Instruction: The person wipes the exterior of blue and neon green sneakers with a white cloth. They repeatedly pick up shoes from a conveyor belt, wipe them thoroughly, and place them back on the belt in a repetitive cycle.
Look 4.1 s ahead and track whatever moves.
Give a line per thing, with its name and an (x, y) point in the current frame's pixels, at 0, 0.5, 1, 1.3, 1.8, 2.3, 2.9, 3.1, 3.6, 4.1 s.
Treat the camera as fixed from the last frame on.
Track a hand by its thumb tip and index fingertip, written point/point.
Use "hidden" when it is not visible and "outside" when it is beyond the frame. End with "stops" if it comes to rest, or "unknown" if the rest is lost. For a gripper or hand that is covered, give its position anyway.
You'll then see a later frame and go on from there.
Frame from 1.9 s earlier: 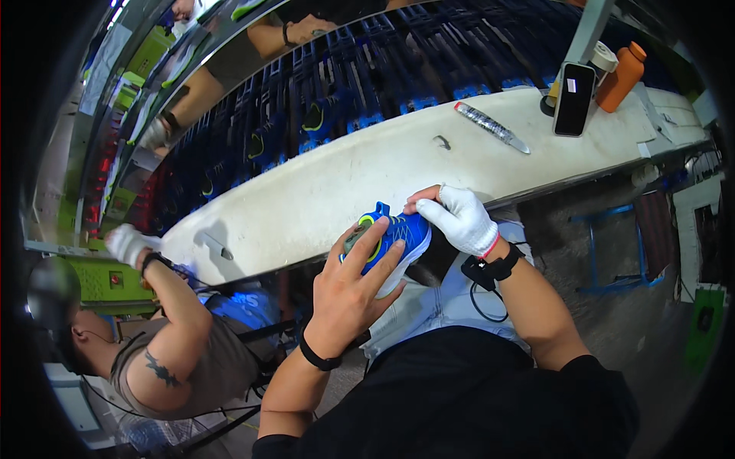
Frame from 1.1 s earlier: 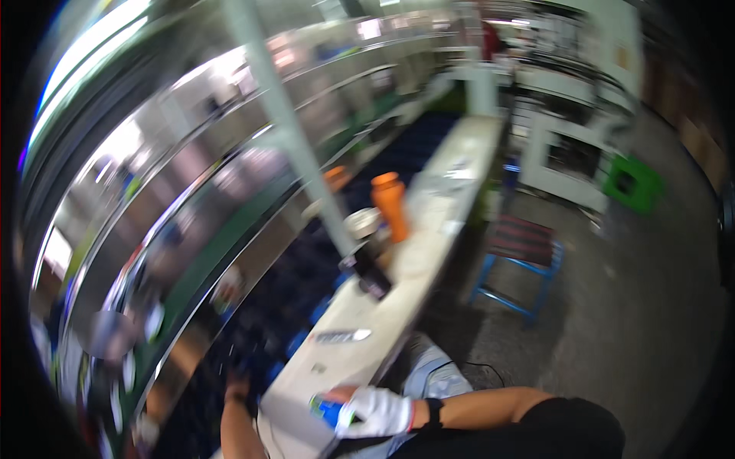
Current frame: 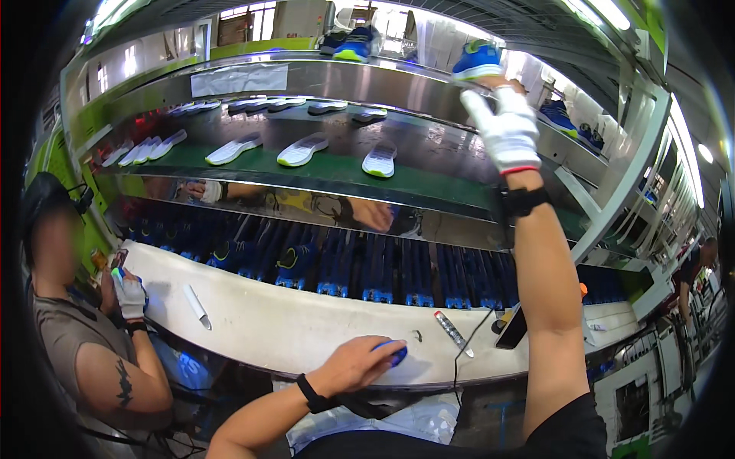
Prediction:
blue sneaker upper with neon laces: (393, 352) (391, 363) (382, 365) (388, 363) (384, 364) (381, 364) (358, 371) (351, 373) (346, 374) (390, 373)
white and neon green sole: (379, 160) (386, 168) (423, 377) (393, 390) (390, 390) (385, 387) (354, 391) (349, 389) (345, 390) (395, 393)
left hand: (387, 365)/(401, 343) (384, 382)/(400, 369) (371, 386)/(361, 377) (383, 394)/(373, 387) (383, 397)/(367, 390) (375, 392)/(359, 386) (358, 403)/(353, 362) (345, 396)/(342, 363) (329, 401)/(333, 368) (387, 402)/(376, 384)
right hand: (461, 110)/(474, 98) (389, 193)/(397, 187) (434, 379)/(439, 370) (395, 400)/(405, 389) (388, 401)/(404, 389) (382, 397)/(402, 390) (360, 402)/(371, 387) (363, 400)/(373, 387) (355, 398)/(367, 376) (386, 408)/(403, 370)

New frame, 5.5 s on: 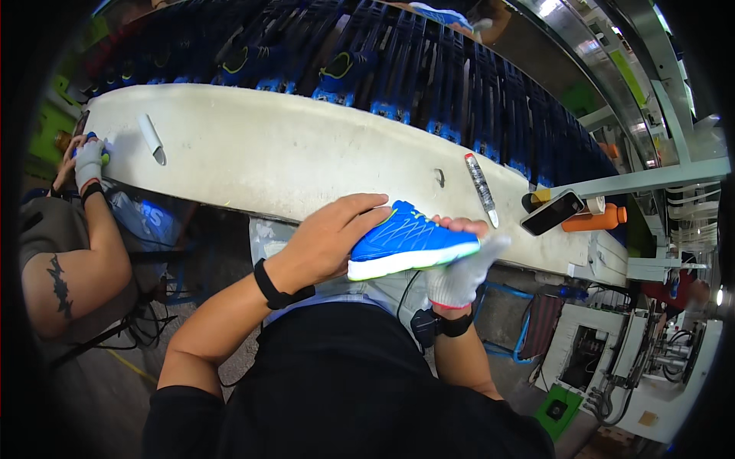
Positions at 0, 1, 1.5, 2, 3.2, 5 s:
blue sneaker upper with neon laces: (408, 234) (403, 176) (454, 211) (401, 210) (328, 228) hidden
white and neon green sole: (413, 260) (417, 189) (467, 207) (409, 240) (339, 260) hidden
blue sneaker upper with neon laces: (347, 67) (347, 67) (347, 67) (347, 67) (347, 67) (338, 166)
left hand: (366, 244)/(388, 211) (396, 208)/(383, 160) (441, 227)/(445, 184) (389, 272)/(417, 192) (332, 277)/(345, 215) (321, 179)/(327, 145)
right hand: (504, 239)/(464, 225) (443, 156)/(420, 144) (490, 183)/(465, 153) (401, 244)/(427, 215) (373, 233)/(378, 220) unknown

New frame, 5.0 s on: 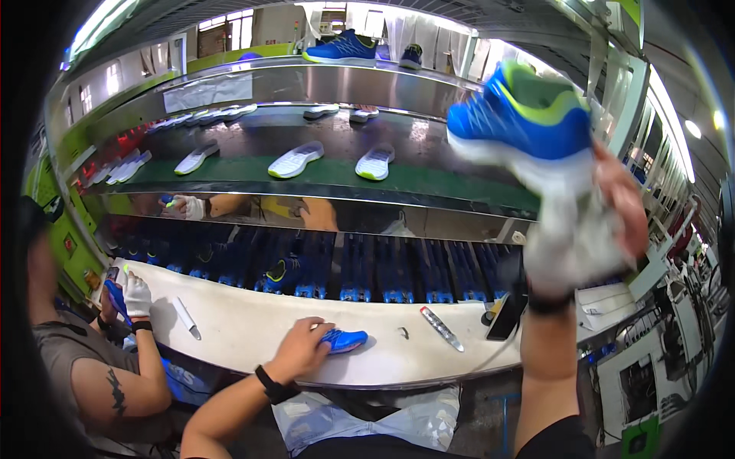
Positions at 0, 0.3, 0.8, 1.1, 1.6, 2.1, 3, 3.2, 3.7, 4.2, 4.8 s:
blue sneaker upper with neon laces: (523, 118) (401, 135) (376, 144) (489, 41) (480, 73) hidden hidden hidden hidden hidden hidden
white and neon green sole: (519, 164) (387, 155) (349, 145) (413, 112) (478, 85) hidden hidden hidden hidden hidden hidden
blue sneaker upper with neon laces: (341, 340) (331, 336) (376, 344) (389, 362) (385, 367) (367, 363) (363, 366) (363, 366) (361, 369) (337, 371) (336, 377)
white and neon green sole: (374, 162) (374, 162) (374, 162) (374, 162) (374, 162) (389, 205) (359, 374) (358, 374) (354, 373) (337, 379) (338, 384)
left hand: (332, 350)/(331, 327) (351, 349)/(356, 327) (373, 356)/(381, 332) (391, 376)/(400, 356) (385, 384)/(394, 364) (360, 381)/(378, 366) (359, 395)/(348, 384) (360, 396)/(346, 386) (356, 393)/(339, 385) (341, 405)/(338, 354) (328, 401)/(330, 365)
right hand: (541, 190)/(617, 178) (393, 130)/(413, 100) (404, 180)/(400, 142) (479, 64)/(502, 42) (376, 181)/(382, 168) (412, 240)/(418, 232) (368, 398)/(379, 387) (363, 400)/(377, 388) (360, 398)/(379, 393) (343, 403)/(351, 388) (348, 398)/(361, 378)

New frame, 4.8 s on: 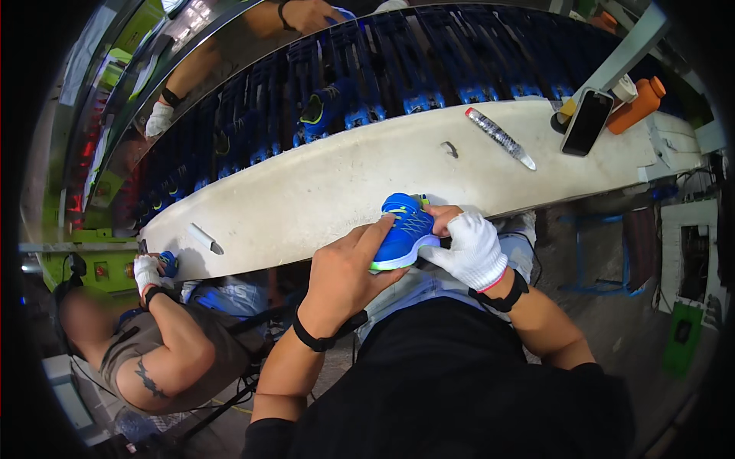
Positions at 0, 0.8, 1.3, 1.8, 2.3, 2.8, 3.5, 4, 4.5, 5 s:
blue sneaker upper with neon laces: (403, 229) (444, 222) (447, 235) (374, 217) (396, 183) (433, 181) (474, 225) (384, 261) (348, 260) (348, 259)
white and neon green sole: (407, 256) (436, 263) (432, 281) (362, 236) (386, 204) (399, 196) (379, 269) (369, 306) (348, 285) (352, 282)
left hand: (401, 268)/(391, 218) (450, 270)/(434, 258) (428, 270)/(421, 251) (398, 241)/(379, 187) (412, 212)/(380, 158) (437, 207)/(419, 161) (457, 241)/(463, 206) (386, 331)/(373, 242) (361, 299)/(331, 234) (352, 287)/(332, 235)
right hand: (424, 253)/(436, 222) (439, 277)/(456, 223) (452, 295)/(461, 249) (421, 203)/(414, 162) (444, 147)/(425, 129) (469, 144)/(428, 131) (474, 197)/(454, 160) (419, 258)/(403, 225) (380, 272)/(374, 230) (377, 276)/(368, 230)

